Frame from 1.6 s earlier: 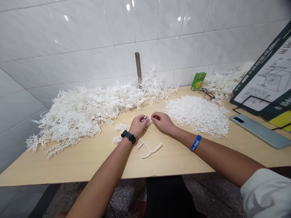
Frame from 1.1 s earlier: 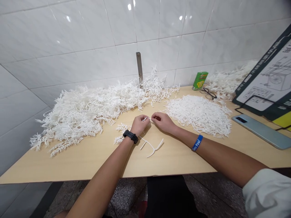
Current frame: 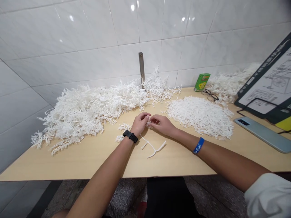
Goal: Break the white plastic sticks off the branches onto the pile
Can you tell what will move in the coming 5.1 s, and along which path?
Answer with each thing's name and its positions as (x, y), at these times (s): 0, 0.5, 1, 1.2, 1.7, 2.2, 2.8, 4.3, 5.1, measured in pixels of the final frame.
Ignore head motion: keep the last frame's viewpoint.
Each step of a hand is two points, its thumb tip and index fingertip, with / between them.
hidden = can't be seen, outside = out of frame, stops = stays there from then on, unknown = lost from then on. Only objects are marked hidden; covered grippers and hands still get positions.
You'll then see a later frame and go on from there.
white plastic branch with long forked stem: (148, 142) (148, 142) (148, 142) (148, 142) (149, 141) (149, 141) (150, 139) (149, 139) (151, 135)
left hand: (150, 117)/(151, 116) (151, 119)/(151, 118) (152, 120)/(150, 123) (152, 120)/(149, 123) (152, 118)/(151, 121) (152, 119)/(152, 121) (151, 118)/(151, 121) (148, 113)/(149, 116) (146, 114)/(146, 109)
right hand: (150, 124)/(150, 123) (154, 118)/(154, 120) (156, 117)/(156, 120) (156, 116)/(156, 119) (157, 115)/(156, 118) (157, 115)/(156, 118) (154, 119)/(153, 120) (158, 116)/(157, 116) (150, 120)/(148, 116)

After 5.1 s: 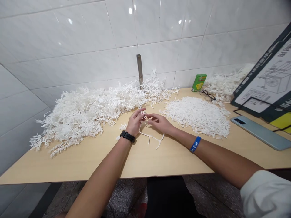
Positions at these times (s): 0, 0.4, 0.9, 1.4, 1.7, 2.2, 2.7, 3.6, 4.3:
white plastic branch with long forked stem: (149, 136) (149, 137) (154, 129) (148, 111) (144, 101) hidden hidden hidden hidden
small white plastic sprig: (123, 127) (123, 127) (130, 123) (137, 119) (139, 120) (137, 122) (148, 126) (151, 116) (152, 113)
small white plastic sprig: (119, 138) (119, 138) (127, 129) (135, 121) (137, 124) (132, 117) (136, 119) (142, 109) (133, 119)
left hand: (144, 115)/(145, 110) (144, 113)/(146, 109) (147, 118)/(148, 116) (136, 110)/(139, 109) (138, 111)/(143, 109) (127, 109)/(128, 105) (135, 113)/(135, 116) (141, 104)/(143, 105) (152, 114)/(154, 110)
right hand: (149, 121)/(147, 116) (150, 122)/(150, 124) (162, 110)/(162, 112) unknown

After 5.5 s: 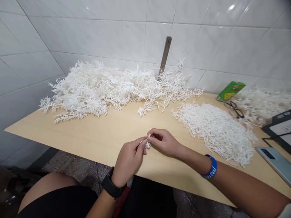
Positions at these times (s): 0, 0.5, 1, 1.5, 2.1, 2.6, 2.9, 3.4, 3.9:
small white plastic sprig: (148, 143) (147, 141) (146, 145) (142, 142) (139, 147) (142, 140) (137, 141) (124, 138) (134, 139)
left hand: (146, 141)/(149, 147) (147, 144)/(150, 132) (144, 145)/(150, 135) (142, 140)/(145, 132) (136, 136)/(142, 132) (144, 142)/(146, 131) (136, 137)/(141, 131) (125, 132)/(133, 133) (134, 139)/(140, 129)
right hand: (148, 138)/(148, 141) (149, 142)/(147, 142) (144, 146)/(148, 151) (142, 144)/(147, 148) (144, 148)/(151, 156) (144, 139)/(146, 147) (140, 137)/(144, 146) (142, 143)/(146, 152) (147, 136)/(143, 133)

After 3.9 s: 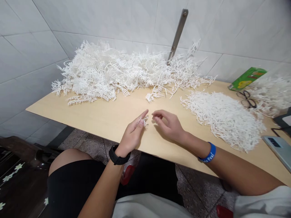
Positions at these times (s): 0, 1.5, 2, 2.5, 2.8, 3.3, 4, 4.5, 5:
small white plastic sprig: (144, 122) (142, 125) (148, 127) (149, 132) (147, 127) (146, 127) (134, 125) (145, 125) (148, 131)
left hand: (145, 121)/(149, 113) (142, 120)/(149, 115) (150, 127)/(157, 117) (149, 125)/(154, 120) (151, 126)/(151, 114) (151, 128)/(157, 118) (135, 116)/(144, 118) (144, 122)/(150, 112) (150, 127)/(156, 119)
right hand: (156, 120)/(151, 118) (159, 119)/(154, 117) (151, 130)/(147, 131) (150, 130)/(150, 135) (152, 130)/(146, 129) (151, 132)/(148, 134) (154, 131)/(155, 136) (152, 125)/(149, 125) (150, 132)/(151, 137)

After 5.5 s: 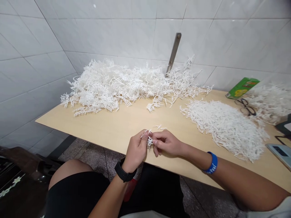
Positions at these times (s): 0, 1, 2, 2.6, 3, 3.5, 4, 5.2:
small white plastic sprig: (149, 139) (141, 132) (151, 138) (140, 136) (141, 132) (140, 131) (146, 133) (142, 135)
left hand: (149, 132)/(153, 140) (141, 128)/(147, 125) (150, 135)/(158, 133) (137, 127)/(142, 136) (139, 128)/(147, 130) (137, 127)/(144, 128) (144, 131)/(149, 125) (138, 128)/(145, 131)
right hand: (152, 143)/(158, 150) (160, 124)/(156, 122) (153, 143)/(156, 150) (155, 141)/(160, 148) (155, 132)/(150, 132) (159, 129)/(151, 126) (154, 135)/(151, 134) (152, 143)/(155, 147)

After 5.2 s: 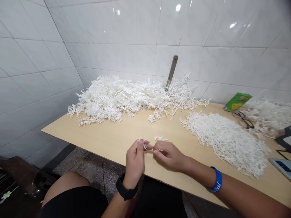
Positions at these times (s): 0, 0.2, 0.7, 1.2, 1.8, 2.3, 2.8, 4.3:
small white plastic sprig: (145, 146) (150, 143) hidden hidden hidden hidden hidden hidden
large white plastic branch with sticks: hidden hidden hidden (165, 111) (154, 109) (100, 152) (116, 155) (135, 144)
left hand: (141, 140)/(147, 143) (149, 144)/(153, 136) (142, 141)/(145, 133) (140, 141)/(144, 136) (130, 141)/(133, 133) (109, 149)/(119, 144) (106, 153)/(113, 156) (138, 148)/(140, 136)
right hand: (154, 154)/(157, 159) (151, 150)/(149, 145) (169, 103)/(172, 102) (167, 112)/(166, 113) (137, 111)/(139, 113) (111, 160)/(110, 155) (132, 145)/(126, 147) (135, 152)/(133, 153)

